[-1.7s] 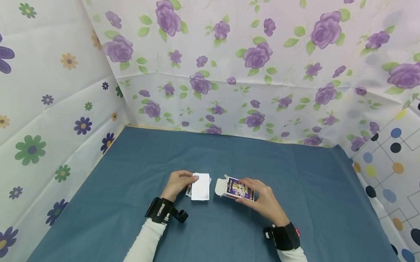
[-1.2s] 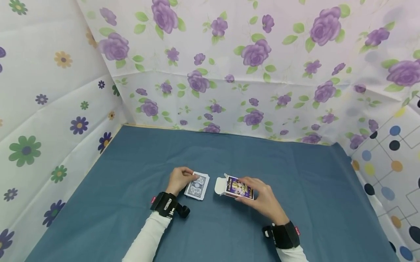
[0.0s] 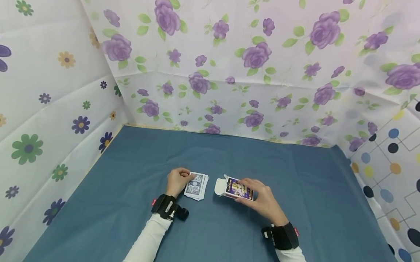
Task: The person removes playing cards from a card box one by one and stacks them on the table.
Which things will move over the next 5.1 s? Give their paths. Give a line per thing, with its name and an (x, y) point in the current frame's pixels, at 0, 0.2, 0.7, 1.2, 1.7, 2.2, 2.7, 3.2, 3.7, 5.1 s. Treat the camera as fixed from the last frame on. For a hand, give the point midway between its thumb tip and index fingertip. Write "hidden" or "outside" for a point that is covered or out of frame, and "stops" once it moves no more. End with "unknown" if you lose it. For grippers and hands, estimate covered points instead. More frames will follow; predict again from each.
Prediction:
blue-backed playing card: hidden hidden hidden hidden hidden (223, 184) (216, 180) (210, 178) (198, 182) (194, 186)
left hand: (191, 174) (191, 174) (190, 170) (220, 185) (221, 191) (217, 185) (206, 177) (198, 172) stops

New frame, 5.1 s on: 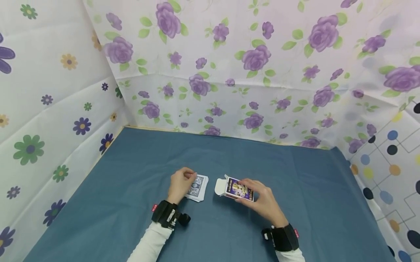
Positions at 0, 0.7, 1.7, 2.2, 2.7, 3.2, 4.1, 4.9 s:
blue-backed playing card: hidden hidden (215, 182) (205, 182) (192, 185) (192, 186) (195, 189) (195, 189)
left hand: (195, 173) (220, 189) (204, 181) (196, 173) (188, 173) (190, 175) (203, 176) (219, 194)

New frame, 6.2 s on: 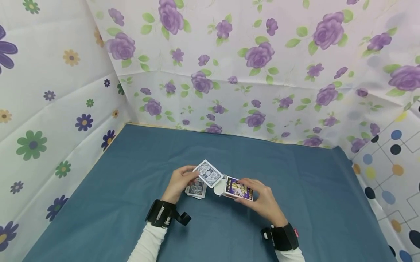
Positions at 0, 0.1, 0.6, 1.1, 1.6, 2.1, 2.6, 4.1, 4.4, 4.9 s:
blue-backed playing card: (208, 174) (205, 175) (195, 183) (196, 184) (198, 184) (198, 183) (198, 183) (198, 183) (198, 183) hidden
blue-backed playing card: hidden hidden hidden hidden hidden hidden hidden (217, 178) (215, 177) (198, 185)
left hand: (197, 169) (194, 168) (187, 169) (190, 172) (190, 171) (222, 186) (221, 188) (205, 177) (201, 173) (193, 171)

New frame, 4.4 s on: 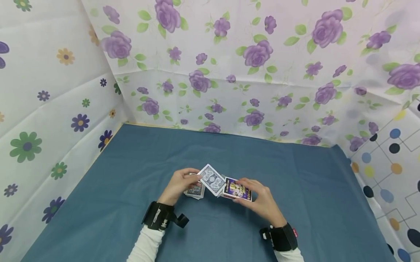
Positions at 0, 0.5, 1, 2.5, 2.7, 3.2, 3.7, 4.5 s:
blue-backed playing card: (212, 180) (196, 189) stops
left hand: (199, 173) (191, 171) (188, 171) (194, 171) (214, 181) (219, 191) (219, 193) (210, 183)

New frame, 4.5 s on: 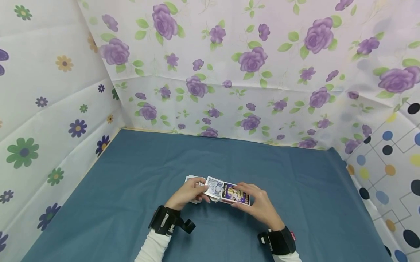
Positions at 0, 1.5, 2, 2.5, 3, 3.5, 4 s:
blue-backed playing card: (215, 188) (203, 187) (188, 188) (189, 188) (192, 188) (194, 189) (191, 187)
left hand: (207, 186) (194, 175) (186, 174) (186, 176) (188, 177) (188, 177) (217, 189)

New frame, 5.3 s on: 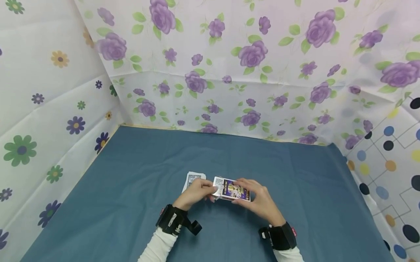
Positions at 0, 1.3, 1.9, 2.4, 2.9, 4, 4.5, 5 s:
blue-backed playing card: (219, 186) (198, 181) (191, 186) (191, 185) (192, 185) (194, 184) stops
left hand: (215, 189) (189, 173) (188, 174) (186, 174) (187, 175) (190, 172) (187, 170) (201, 173)

